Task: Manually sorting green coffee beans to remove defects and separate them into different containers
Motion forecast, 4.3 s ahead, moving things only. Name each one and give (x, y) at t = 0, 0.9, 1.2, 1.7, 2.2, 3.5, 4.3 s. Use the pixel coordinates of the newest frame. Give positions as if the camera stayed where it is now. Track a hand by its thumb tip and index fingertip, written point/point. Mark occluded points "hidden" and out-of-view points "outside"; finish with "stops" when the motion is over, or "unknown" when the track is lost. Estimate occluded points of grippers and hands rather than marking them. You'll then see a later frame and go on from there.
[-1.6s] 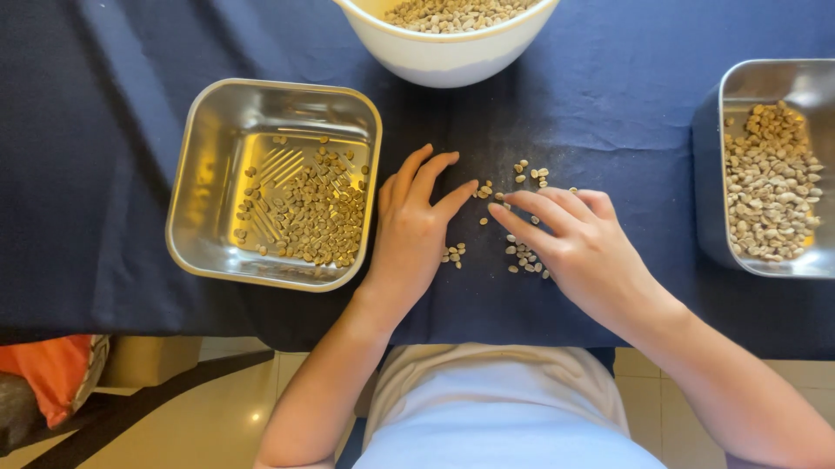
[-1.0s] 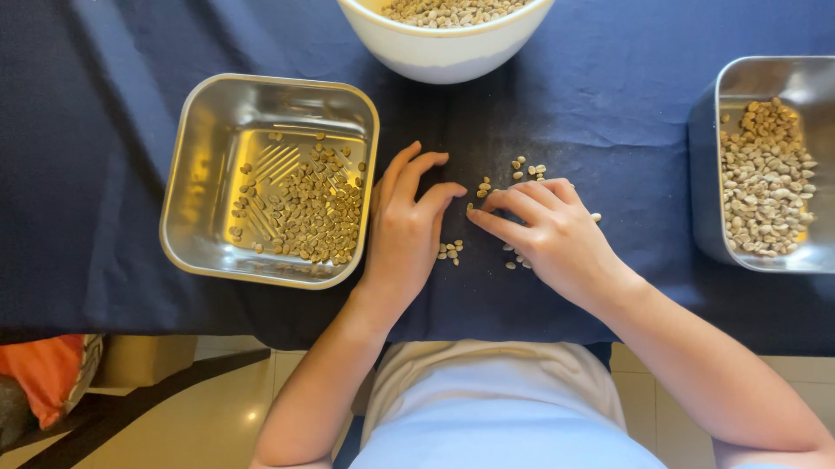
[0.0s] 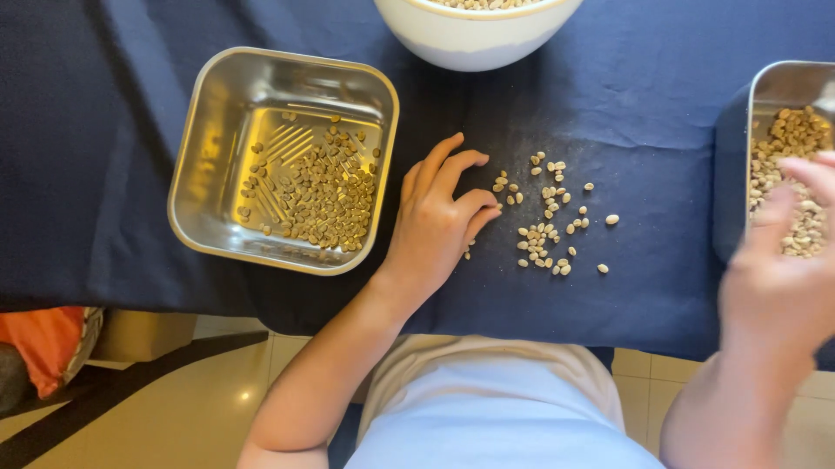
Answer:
left hand: (496, 205)/(484, 207) (487, 192)/(495, 178) (488, 203)/(500, 191) (492, 211)/(488, 212) (490, 206)/(488, 194) (470, 184)/(476, 175) (500, 201)/(496, 188)
right hand: (769, 188)/(750, 171) (510, 211)/(517, 200) (729, 158)/(726, 167) (628, 200)/(631, 182) (523, 163)/(511, 160) (482, 212)/(496, 198) (728, 225)/(720, 232)

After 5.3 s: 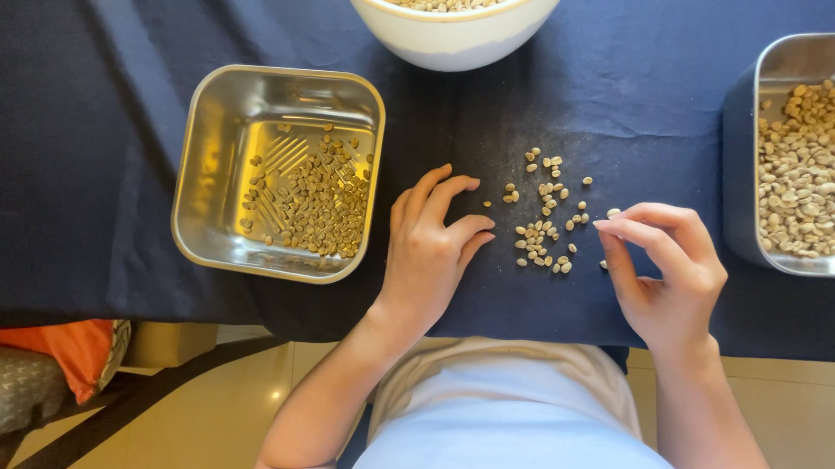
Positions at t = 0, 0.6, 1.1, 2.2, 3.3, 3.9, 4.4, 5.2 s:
left hand: (489, 229)/(483, 227) (482, 242)/(480, 235) (485, 251)/(485, 240) (447, 195)/(474, 187) (491, 219)/(485, 220) (482, 215)/(481, 207) (465, 199)/(469, 189) (472, 210)/(480, 198)
right hand: (609, 224)/(605, 226) (610, 224)/(604, 225) (609, 225)/(604, 227) (495, 250)/(487, 233) (779, 202)/(777, 189) (537, 219)/(520, 201) (495, 218)/(489, 219) (593, 195)/(573, 185)

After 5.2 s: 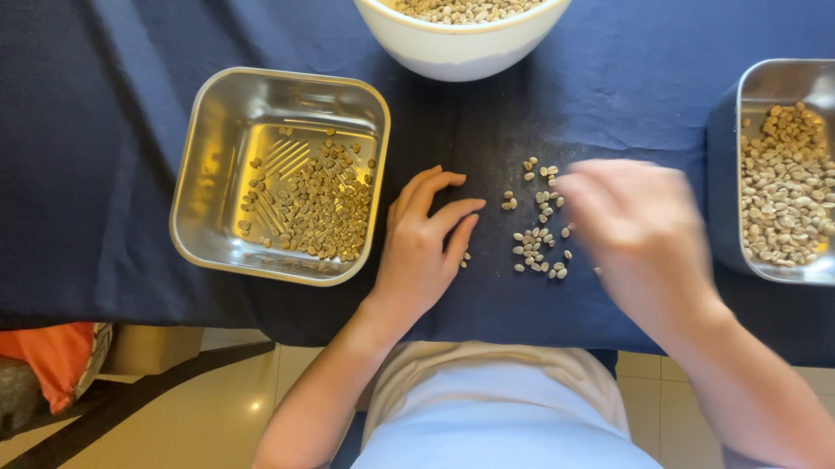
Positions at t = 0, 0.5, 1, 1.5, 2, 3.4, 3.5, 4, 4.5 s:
pale green coffee bean: hidden hidden hidden hidden hidden (560, 323) (560, 319) (519, 275) (489, 243)
left hand: (472, 215)/(480, 204) (503, 221)/(503, 204) (506, 223)/(506, 227) (508, 246)/(512, 233) (510, 246)/(506, 248) (557, 336)/(546, 330) (551, 328)/(554, 304) (493, 240)/(503, 237) (478, 247)/(481, 248)
right hand: (588, 203)/(570, 193) (743, 191)/(734, 185) (679, 220)/(657, 208) (669, 221)/(647, 211) (668, 221)/(646, 212) (573, 334)/(567, 328) (567, 328)/(564, 318) (615, 236)/(611, 233) (619, 229)/(613, 228)

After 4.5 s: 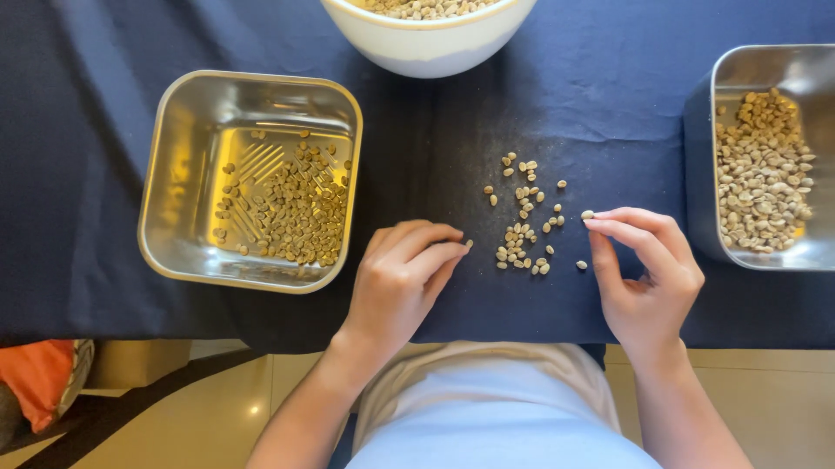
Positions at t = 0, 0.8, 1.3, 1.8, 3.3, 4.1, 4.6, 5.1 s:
left hand: (458, 248)/(461, 249) (478, 223)/(499, 188) (466, 236)/(480, 236) (454, 239)/(484, 216) (519, 255)/(526, 232) (487, 228)/(485, 236) (486, 225)/(492, 220) (483, 250)/(486, 247)
right hand: (598, 224)/(592, 223) (595, 226)/(590, 226) (598, 225)/(594, 226) (597, 223)/(592, 224) (579, 257)/(557, 253) (644, 211)/(615, 208) (638, 208)/(611, 208) (630, 212)/(603, 211)

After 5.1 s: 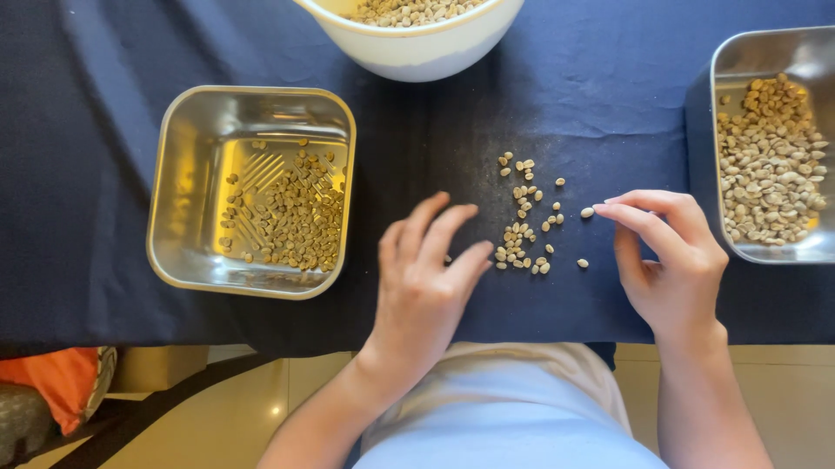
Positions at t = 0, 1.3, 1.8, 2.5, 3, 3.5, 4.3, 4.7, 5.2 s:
pale green coffee bean: hidden (488, 243) (491, 243) (491, 243) (491, 243) (495, 244) (454, 231) hidden hidden
pale green coffee bean: hidden (507, 267) (507, 267) (507, 267) (507, 267) (507, 267) (489, 272) (487, 266) (487, 266)
left hand: (480, 251)/(482, 249) (476, 228)/(478, 235) (472, 230)/(469, 243) (483, 244)/(467, 250) (497, 246)/(491, 234) (491, 232)/(474, 258) (452, 236)/(451, 237) (467, 244)/(469, 245) (477, 252)/(480, 257)
right hand: (629, 208)/(601, 209) (629, 209)/(600, 211) (629, 209)/(597, 211) (629, 211)/(597, 210) (629, 211)/(598, 212) (618, 219)/(587, 224) (497, 260)/(497, 268) (570, 235)/(547, 230) (585, 229)/(557, 228)

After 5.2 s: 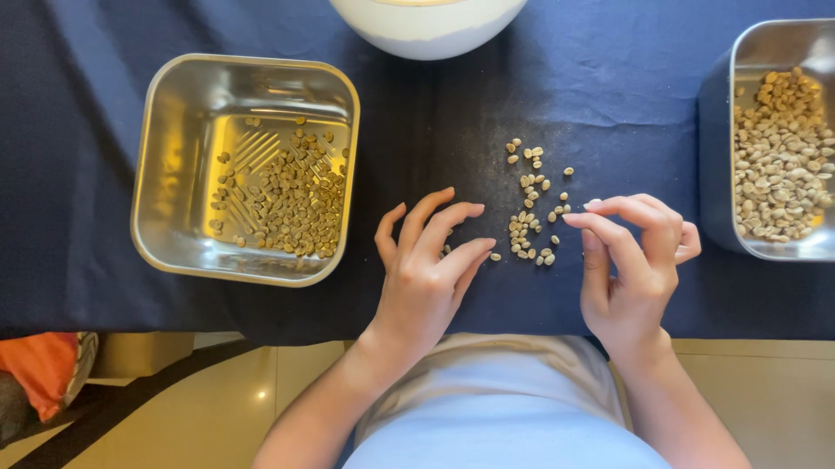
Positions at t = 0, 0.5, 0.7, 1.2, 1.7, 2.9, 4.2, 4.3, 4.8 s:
left hand: (485, 243)/(488, 248) (496, 253)/(488, 266) (483, 243)/(481, 257) (507, 246)/(503, 255) (503, 243)/(502, 252) (503, 242)/(499, 247) (522, 249)/(518, 257) (521, 251)/(517, 254) (457, 241)/(481, 244)
right hand: (598, 222)/(569, 221) (579, 224)/(560, 225) (565, 225)/(552, 228) (566, 221)/(554, 222) (569, 219)/(556, 221) (564, 229)/(552, 229) unknown

